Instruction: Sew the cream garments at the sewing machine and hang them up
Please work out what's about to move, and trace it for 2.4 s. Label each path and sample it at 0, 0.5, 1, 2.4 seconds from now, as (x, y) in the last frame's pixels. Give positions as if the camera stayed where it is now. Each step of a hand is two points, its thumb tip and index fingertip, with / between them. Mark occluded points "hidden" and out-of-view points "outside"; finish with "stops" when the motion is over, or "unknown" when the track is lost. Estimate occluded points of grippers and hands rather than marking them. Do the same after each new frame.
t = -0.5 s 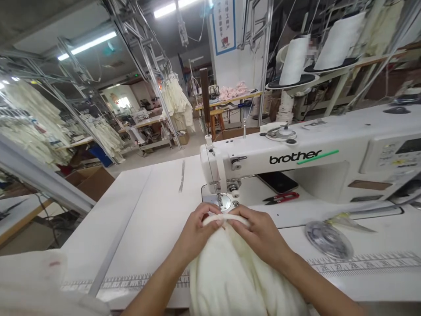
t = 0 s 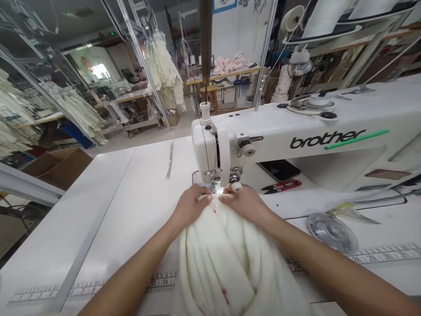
cream garment with pink print: (227, 263) (228, 260) (226, 253) (224, 253)
left hand: (210, 195)/(212, 197) (209, 191)/(212, 194) (208, 191)/(210, 195) (206, 186)/(209, 182)

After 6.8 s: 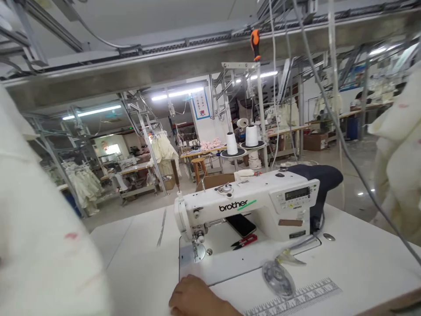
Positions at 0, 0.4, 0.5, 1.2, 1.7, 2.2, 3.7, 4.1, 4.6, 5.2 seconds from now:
cream garment with pink print: hidden outside outside outside outside outside outside outside outside (195, 314)
right hand: outside/(174, 313) (118, 310)/(111, 298) (124, 267)/(140, 253) (175, 292)/(170, 302) (192, 289)/(186, 283) (185, 300)/(190, 308) (197, 255)/(199, 262) (202, 252)/(203, 255) stops

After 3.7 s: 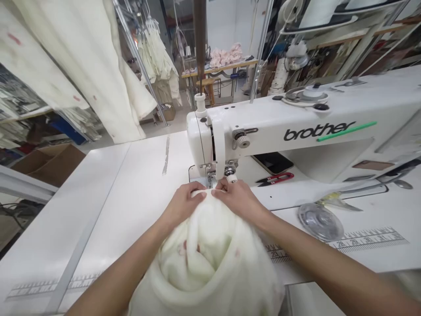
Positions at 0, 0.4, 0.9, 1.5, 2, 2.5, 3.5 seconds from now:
cream garment with pink print: (207, 259) (213, 253) (214, 241) (213, 230) (212, 241) (214, 242) (214, 237)
left hand: (206, 193)/(207, 194) (207, 187)/(209, 189) (206, 186)/(207, 187) (204, 185)/(206, 187) (204, 182)/(205, 182) (203, 181)/(205, 177) (204, 181)/(205, 183)
right hand: (217, 190)/(219, 197) (221, 186)/(221, 188) (223, 187)/(221, 188) (221, 184)/(222, 191) (220, 182)/(221, 187) (221, 182)/(221, 186) (229, 175)/(225, 180)

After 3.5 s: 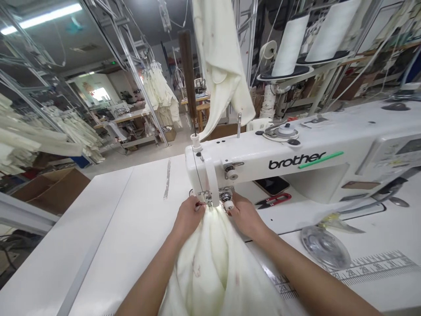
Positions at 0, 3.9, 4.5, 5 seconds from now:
cream garment with pink print: (214, 268) (104, 107) stops

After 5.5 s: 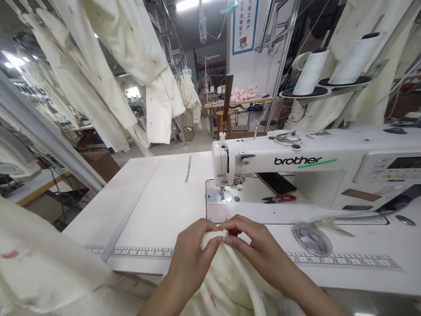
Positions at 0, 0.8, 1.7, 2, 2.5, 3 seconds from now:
cream garment with pink print: (227, 281) (221, 273) (221, 252) (225, 253) (226, 251) (225, 241)
left hand: (217, 235)/(220, 236) (207, 231)/(213, 230) (225, 200)/(223, 203) (219, 198)/(222, 199) (218, 196)/(220, 199) (217, 196)/(219, 197)
right hand: (227, 235)/(221, 234) (228, 230)/(228, 240) (231, 199)/(234, 206) (230, 199)/(232, 203) (233, 198)/(232, 201) (236, 198)/(233, 201)

